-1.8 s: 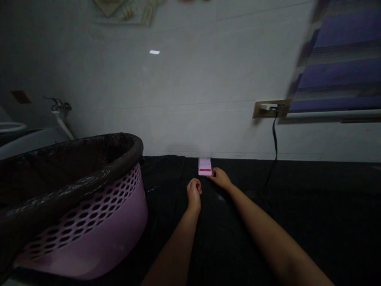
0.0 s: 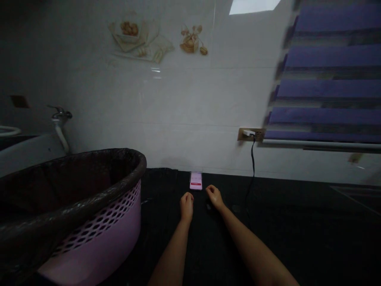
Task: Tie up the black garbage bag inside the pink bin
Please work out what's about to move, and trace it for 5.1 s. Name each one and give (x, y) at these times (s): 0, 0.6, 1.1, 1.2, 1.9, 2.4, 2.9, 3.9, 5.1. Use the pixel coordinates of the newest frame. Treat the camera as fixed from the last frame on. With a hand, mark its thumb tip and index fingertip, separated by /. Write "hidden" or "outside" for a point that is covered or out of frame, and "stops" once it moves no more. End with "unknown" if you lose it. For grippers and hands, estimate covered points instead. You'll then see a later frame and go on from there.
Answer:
left hand: (191, 195)/(193, 199) (192, 196)/(194, 201) (191, 197)/(194, 201) (191, 197)/(194, 201) (195, 205)/(198, 208) (192, 225)/(195, 229) (196, 230)/(198, 238) (194, 207)/(199, 215) (195, 173)/(201, 184)
right hand: (207, 188)/(207, 191) (215, 201)/(215, 205) (220, 209)/(222, 218) (217, 216)/(220, 225) (218, 219)/(223, 227) (220, 220)/(225, 228) (220, 222)/(224, 231) (229, 214)/(230, 216) (249, 193)/(255, 193)

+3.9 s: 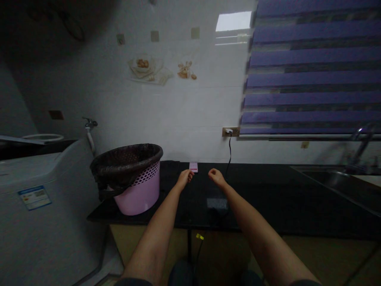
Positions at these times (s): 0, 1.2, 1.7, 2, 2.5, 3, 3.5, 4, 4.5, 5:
left hand: (191, 171)/(193, 174) (189, 148)/(191, 152) (183, 137)/(185, 142) (176, 135)/(179, 140) (165, 132)/(167, 136) (150, 131)/(153, 135) (139, 133)/(143, 137) (127, 135)/(131, 139) (116, 136)/(120, 140) (108, 138)/(112, 142)
right hand: (209, 173)/(209, 174) (216, 159)/(218, 158) (213, 156)/(214, 155) (209, 154)/(211, 153) (202, 153)/(203, 152) (196, 154)/(196, 153) (189, 156)/(189, 153) (180, 156)/(180, 155) (172, 153)/(172, 154) (164, 151)/(167, 154)

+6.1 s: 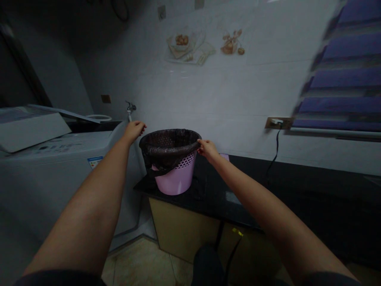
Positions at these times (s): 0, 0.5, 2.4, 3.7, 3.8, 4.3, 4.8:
pink bin lined with a black garbage bag: (171, 161) (171, 161) (171, 162) (172, 159) (172, 159) (174, 155) (177, 154)
left hand: (143, 126)/(146, 128) (142, 136)/(141, 136) (149, 136)/(149, 140) unknown
right hand: (198, 140)/(201, 142) (198, 140)/(202, 142) (198, 140)/(201, 143) (203, 142)/(207, 145) (204, 143)/(208, 146) (208, 141)/(212, 144) (213, 139)/(217, 141)

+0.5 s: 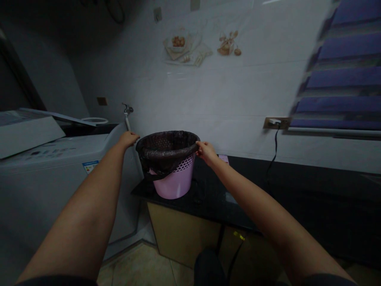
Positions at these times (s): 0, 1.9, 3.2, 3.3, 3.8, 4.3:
pink bin lined with a black garbage bag: (170, 164) (169, 164) (170, 162) (171, 161) (173, 157) (176, 156)
left hand: (139, 138)/(138, 139) (146, 138)/(146, 143) unknown
right hand: (196, 142)/(200, 144) (196, 142)/(199, 145) (202, 144)/(205, 147) (203, 145)/(206, 147) (206, 143)/(211, 145) (211, 140)/(216, 143)

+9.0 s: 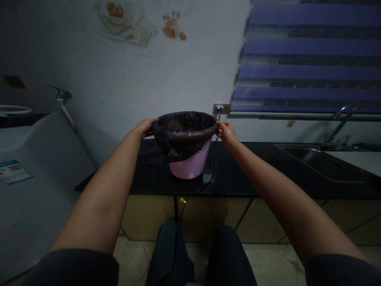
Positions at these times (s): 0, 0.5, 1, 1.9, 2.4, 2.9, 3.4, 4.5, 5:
left hand: (159, 121)/(158, 123) (162, 124)/(161, 126) (165, 126)/(164, 128) (165, 125)/(167, 127) (165, 125)/(167, 126) (165, 125)/(167, 125) (165, 125)/(167, 125) (168, 123)/(169, 124) (168, 123)/(170, 124)
right hand: (216, 121)/(221, 124) (218, 125)/(221, 127) (219, 128)/(222, 130) (218, 128)/(222, 130) (219, 126)/(223, 131) stops

